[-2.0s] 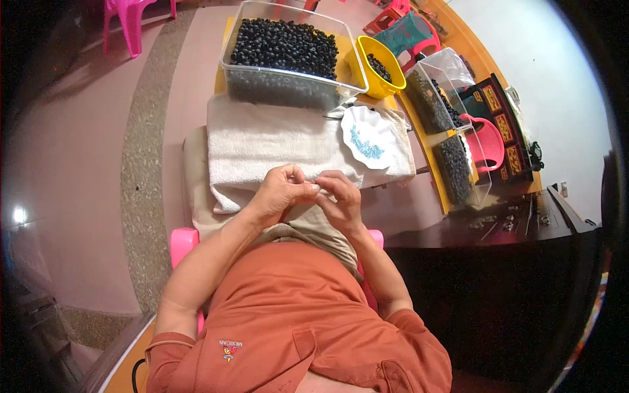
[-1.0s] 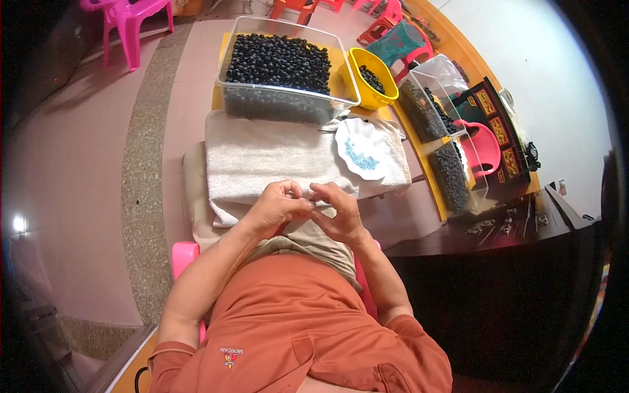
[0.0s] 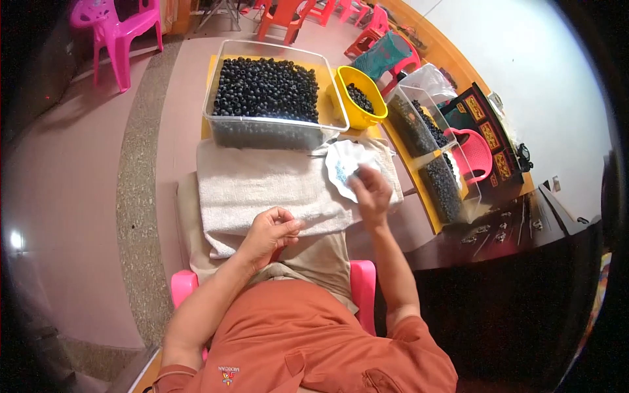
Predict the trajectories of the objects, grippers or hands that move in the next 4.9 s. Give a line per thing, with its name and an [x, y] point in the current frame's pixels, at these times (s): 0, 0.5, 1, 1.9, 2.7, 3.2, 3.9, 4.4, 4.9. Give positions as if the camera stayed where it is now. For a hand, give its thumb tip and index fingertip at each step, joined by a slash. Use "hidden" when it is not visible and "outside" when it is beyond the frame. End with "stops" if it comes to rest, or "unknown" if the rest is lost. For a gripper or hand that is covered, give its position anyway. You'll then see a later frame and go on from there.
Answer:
small black plastic cap: hidden hidden hidden hidden [297, 211] [295, 214] [303, 226] stops
left hand: [298, 222]/[293, 221] [292, 220]/[288, 220] [293, 220]/[289, 220] [291, 218]/[287, 218] [289, 212]/[291, 208] [289, 215]/[288, 213] [297, 224]/[295, 219] stops
right hand: [352, 180]/[356, 168] [377, 92]/[380, 88] [296, 125]/[282, 118] [297, 106]/[295, 105] [298, 219]/[290, 207] [298, 223]/[296, 211] [322, 211]/[316, 205] [350, 168]/[347, 162] [349, 168]/[348, 164]

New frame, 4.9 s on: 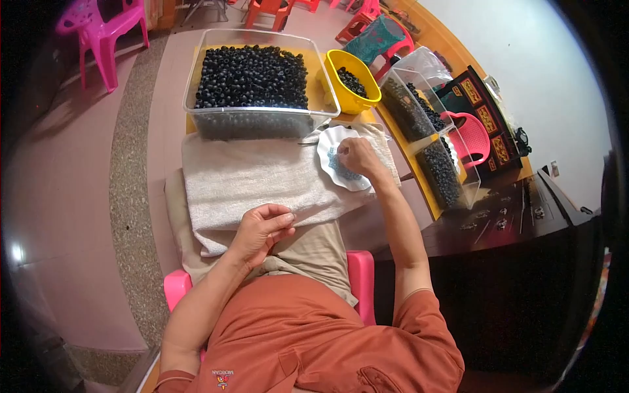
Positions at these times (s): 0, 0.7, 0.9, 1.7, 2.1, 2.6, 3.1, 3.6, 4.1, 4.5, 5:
small black plastic cap: [293, 215] [292, 214] [292, 214] [299, 204] [340, 171] [343, 168] [346, 171] [350, 173] [346, 169] stops
tiny blue plastic piece: hidden hidden hidden [343, 156] [341, 170] [344, 167] [346, 169] [346, 168] [346, 168] [345, 167] hidden
left hand: [289, 216]/[288, 212] [287, 215]/[286, 210] [287, 215]/[286, 210] [296, 204]/[296, 208] [340, 171]/[340, 174] [344, 168]/[342, 171] [347, 170]/[343, 174] [349, 171]/[347, 174] [348, 170]/[345, 171] stops
right hand: [343, 154]/[341, 150] [344, 154]/[342, 148] [345, 154]/[342, 149] [345, 162]/[343, 157] [342, 176]/[342, 171] [346, 173]/[346, 167] [350, 175]/[347, 170] [352, 168]/[347, 179] [350, 168]/[344, 167] stops

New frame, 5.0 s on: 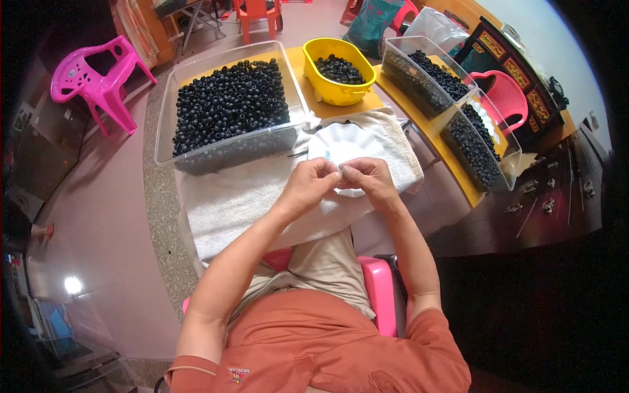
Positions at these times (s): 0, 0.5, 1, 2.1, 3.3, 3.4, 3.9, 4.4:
small black plastic cap: [341, 173] [341, 174] [342, 171] [370, 172] [333, 222] [322, 227] [308, 232] [302, 232]
left hand: [340, 174]/[339, 177] [338, 174]/[335, 175] [337, 171]/[335, 175] [339, 167]/[333, 165] [321, 234]/[321, 229] [319, 233]/[317, 227] [300, 232]/[303, 229] [293, 230]/[296, 222]
right hand: [346, 170]/[341, 168] [345, 175]/[343, 170] [347, 174]/[344, 168] [374, 172]/[370, 165] [340, 220]/[336, 220] [331, 227]/[326, 226] [317, 235]/[316, 232] [311, 240]/[309, 237]

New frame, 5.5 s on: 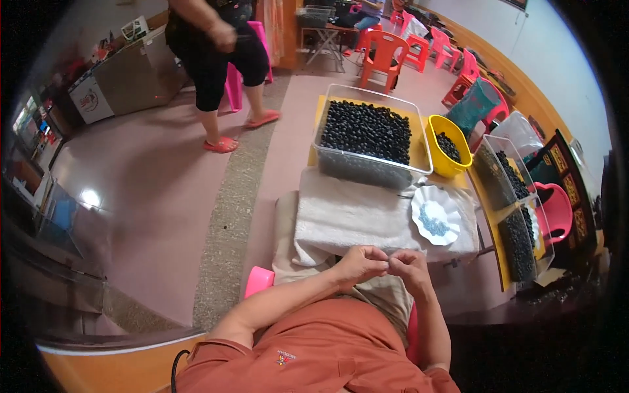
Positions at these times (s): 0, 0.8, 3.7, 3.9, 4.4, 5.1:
small black plastic cap: [389, 261] [380, 250] [375, 248] stops
left hand: [386, 265]/[387, 260] [376, 250]/[378, 245] [373, 251]/[375, 248] unknown
right hand: [391, 260]/[390, 261] [389, 255]/[387, 252] [383, 166]/[385, 167] [380, 164]/[383, 166] [383, 166]/[384, 167] [386, 162]/[384, 159]

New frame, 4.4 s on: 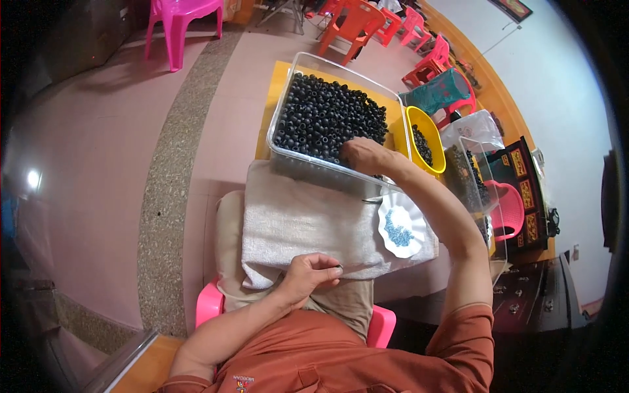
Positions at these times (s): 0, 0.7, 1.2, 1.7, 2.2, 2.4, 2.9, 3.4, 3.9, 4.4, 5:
small black plastic cap: [340, 266] [339, 265] [339, 264] [339, 263] [338, 261] [338, 260] [338, 253] [342, 259] [344, 260] [345, 265] [347, 269]
small black plastic ring: hidden hidden hidden hidden [360, 157] [370, 152] [348, 236] [344, 256] [346, 259] [346, 264] [349, 268]
left hand: [338, 271]/[338, 265] [338, 269]/[336, 264] [337, 267]/[337, 262] [338, 267]/[336, 261] [337, 264]/[336, 259] [337, 263]/[336, 258] [334, 255]/[334, 250] [338, 263]/[337, 256] [340, 265]/[340, 257] [343, 270]/[342, 264] [344, 273]/[341, 268]
right hand: [350, 163]/[350, 163] [357, 161]/[353, 156] [356, 162]/[351, 158] [359, 161]/[355, 156] [363, 158]/[362, 154] [372, 155]/[370, 150] [354, 238]/[353, 233] [348, 260]/[347, 255] [350, 261]/[350, 258] [351, 267]/[353, 264] [353, 273]/[352, 267]

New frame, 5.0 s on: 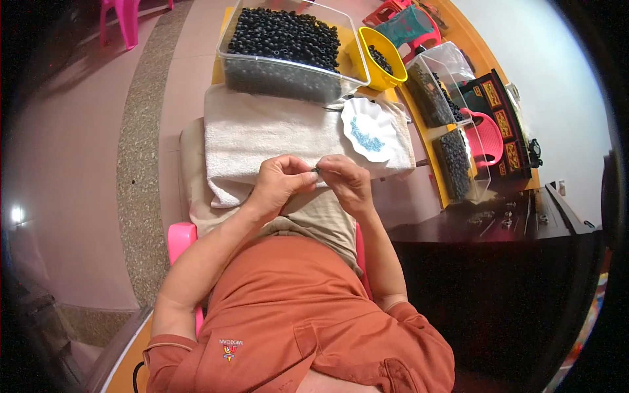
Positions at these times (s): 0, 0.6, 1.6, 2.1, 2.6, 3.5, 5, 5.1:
left hand: [313, 174]/[310, 171] [308, 173]/[304, 169] [318, 187]/[311, 183] [319, 185]/[311, 182] [317, 184]/[310, 180] [317, 181]/[313, 179] [311, 175]/[313, 173] [312, 175]/[313, 173]
right hand: [323, 175]/[320, 167] [315, 183]/[318, 166] [328, 181]/[326, 176] [327, 180]/[327, 176] [320, 192]/[323, 178] [315, 190]/[323, 176] [317, 182]/[322, 168] [317, 182]/[323, 168]

